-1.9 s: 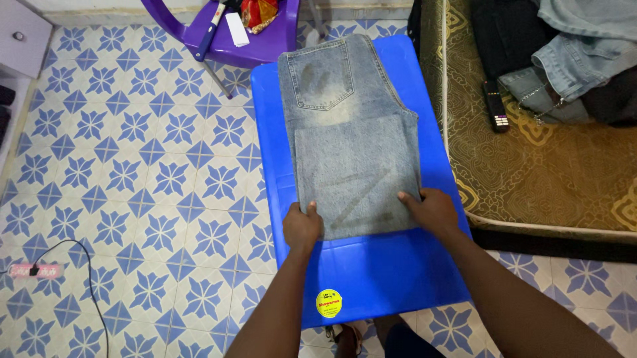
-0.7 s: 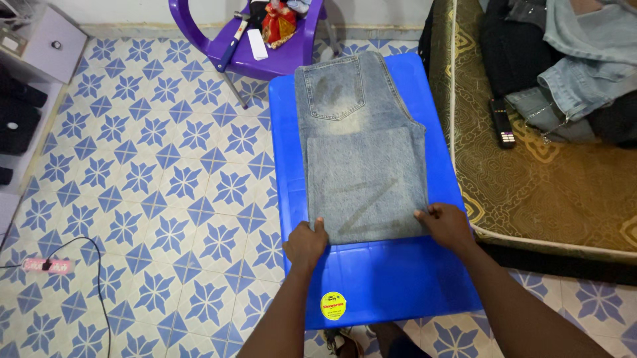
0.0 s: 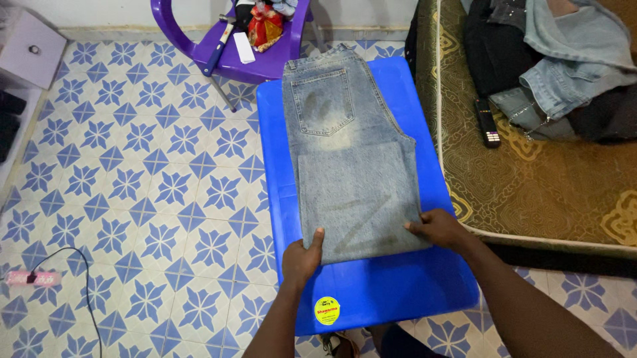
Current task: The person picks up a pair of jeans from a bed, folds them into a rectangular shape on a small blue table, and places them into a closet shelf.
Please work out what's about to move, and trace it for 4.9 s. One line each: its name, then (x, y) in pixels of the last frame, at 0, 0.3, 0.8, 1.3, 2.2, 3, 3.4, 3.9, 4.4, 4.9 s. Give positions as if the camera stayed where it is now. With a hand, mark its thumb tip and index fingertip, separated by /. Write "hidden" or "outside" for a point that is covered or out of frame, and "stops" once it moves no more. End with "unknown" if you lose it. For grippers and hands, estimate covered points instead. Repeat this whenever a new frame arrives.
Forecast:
faded blue jeans: (352, 157) (351, 161) (353, 158) (353, 164) (357, 199) (358, 205) (365, 204) (355, 195) stops
left hand: (320, 231)/(309, 246) (323, 241)/(311, 247) (323, 258)/(311, 268) (321, 255)/(310, 260) (327, 301)/(319, 295) (331, 326)/(318, 313) (329, 283)/(301, 271) (321, 226)/(296, 210) (318, 218)/(301, 206) (313, 218)/(300, 217)
right hand: (407, 226)/(425, 236) (409, 239)/(432, 239) (406, 236)/(426, 242) (407, 235)/(427, 250) (418, 275)/(437, 291) (415, 289)/(438, 301) (408, 243)/(435, 255) (389, 218)/(417, 204) (392, 210)/(405, 212) (394, 207)/(410, 211)

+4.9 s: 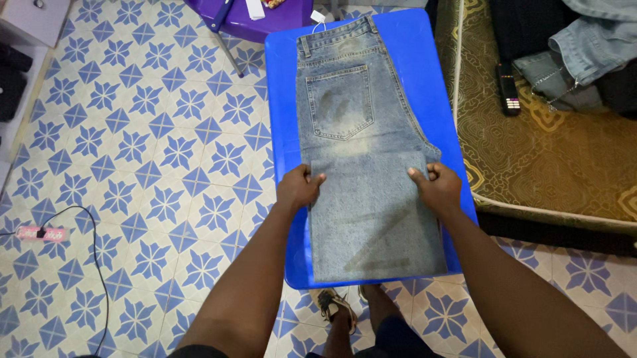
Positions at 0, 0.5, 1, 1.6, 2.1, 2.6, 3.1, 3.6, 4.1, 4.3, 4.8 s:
left hand: (323, 179)/(309, 178) (312, 170)/(294, 168) (367, 197)/(354, 161) (360, 203)/(339, 162) (359, 203)/(338, 163) (362, 200)/(341, 164) (360, 201)/(338, 158) (364, 201)/(344, 165) (371, 199)/(346, 161) (362, 198)/(331, 159) (361, 197)/(328, 159)
right hand: (410, 172)/(427, 177) (421, 174)/(443, 170) (365, 188)/(378, 155) (377, 194)/(397, 154) (375, 192)/(404, 147) (371, 187)/(409, 146) (379, 183)/(409, 146) (369, 197)/(389, 160) (363, 186)/(388, 151) (379, 181)/(409, 146) (370, 187)/(391, 147)

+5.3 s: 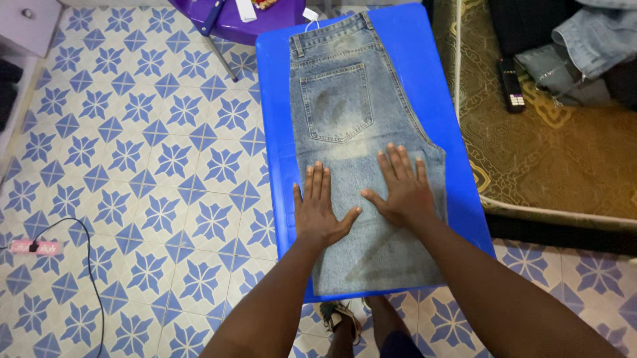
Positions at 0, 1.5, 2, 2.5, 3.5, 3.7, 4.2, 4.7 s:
left hand: (359, 208)/(322, 168) (345, 82)/(311, 55) (346, 80)/(313, 52) (348, 76)/(314, 49) (360, 254)/(331, 218) (387, 282)/(355, 243) (353, 316)/(315, 278) (349, 325)/(317, 284)
right hand: (364, 192)/(383, 152) (336, 72)/(332, 41) (336, 62)/(344, 25) (355, 52)/(376, 18) (422, 235)/(438, 196) (399, 270)/(431, 229) (421, 306)/(459, 267) (430, 311)/(455, 268)

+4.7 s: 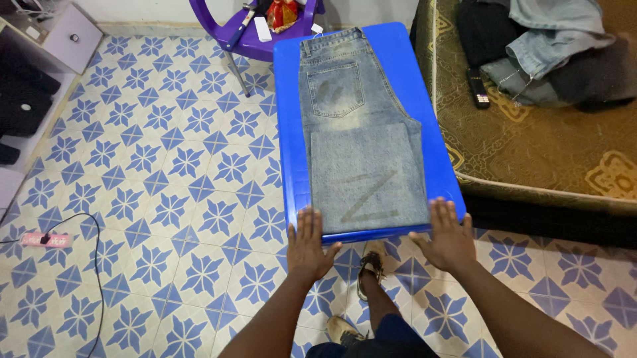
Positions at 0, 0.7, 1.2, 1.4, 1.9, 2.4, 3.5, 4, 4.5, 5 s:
faded blue jeans: (361, 133) (361, 133) (361, 134) (362, 133) (361, 157) (363, 160) (357, 151) (353, 133) (352, 125) (352, 119)
left hand: (340, 243)/(314, 211) (340, 238)/(319, 213) (328, 205)/(320, 220) (328, 204)/(323, 218) (321, 227)/(326, 235) (322, 236)/(326, 242) (343, 172)/(322, 159) (353, 158)/(353, 176) (326, 125)/(342, 148) (305, 112)/(315, 131)
right hand: (409, 235)/(428, 200) (402, 227)/(425, 198) (409, 200)/(438, 193) (411, 202)/(421, 208) (424, 221)/(436, 209) (423, 230)/(424, 220) (378, 205)/(358, 190) (374, 139)/(356, 133) (356, 96)/(351, 94) (335, 72)/(334, 63)

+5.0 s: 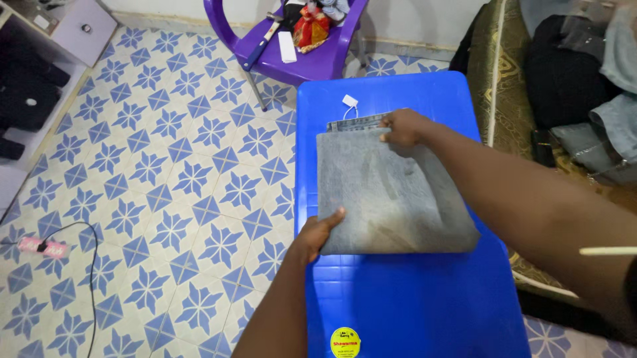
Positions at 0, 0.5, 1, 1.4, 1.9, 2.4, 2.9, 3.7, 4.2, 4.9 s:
faded blue jeans: (391, 187) (391, 180) (389, 179) (384, 182) (384, 181) (382, 186) (381, 184) (392, 176) (388, 169) (388, 169)
left hand: (337, 201)/(345, 213) (345, 214)/(342, 215) (337, 214)/(332, 223) (333, 210)/(322, 225) (334, 219)/(318, 227) (330, 238)/(321, 242) (325, 241)/(322, 244) (329, 208)/(319, 207) (397, 208)/(393, 179) (402, 218)/(392, 186)
right hand: (381, 141)/(381, 126) (374, 129)/(379, 123) (373, 123)/(379, 120) (375, 131)/(374, 122) (337, 132)/(346, 123) (328, 139)/(344, 131) (327, 133)/(338, 128) (412, 115)/(425, 109) (399, 210)/(406, 184) (401, 199)/(406, 173)

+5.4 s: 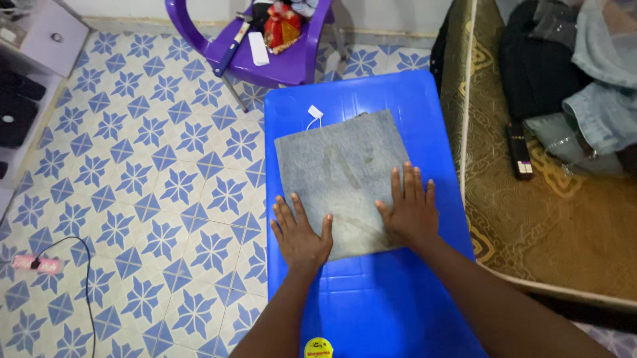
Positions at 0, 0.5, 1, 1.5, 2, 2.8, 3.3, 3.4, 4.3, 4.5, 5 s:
faded blue jeans: (350, 184) (350, 184) (345, 191) (350, 220) outside outside hidden hidden hidden hidden hidden
left hand: (329, 217)/(290, 195) (308, 194)/(273, 178) (305, 184)/(277, 197) (311, 211)/(301, 216) (263, 344)/(287, 334) outside outside outside unknown
right hand: (377, 199)/(396, 165) (362, 177)/(371, 145) (365, 165)/(401, 161) (377, 188)/(391, 190) (389, 320)/(384, 297) outside outside outside unknown

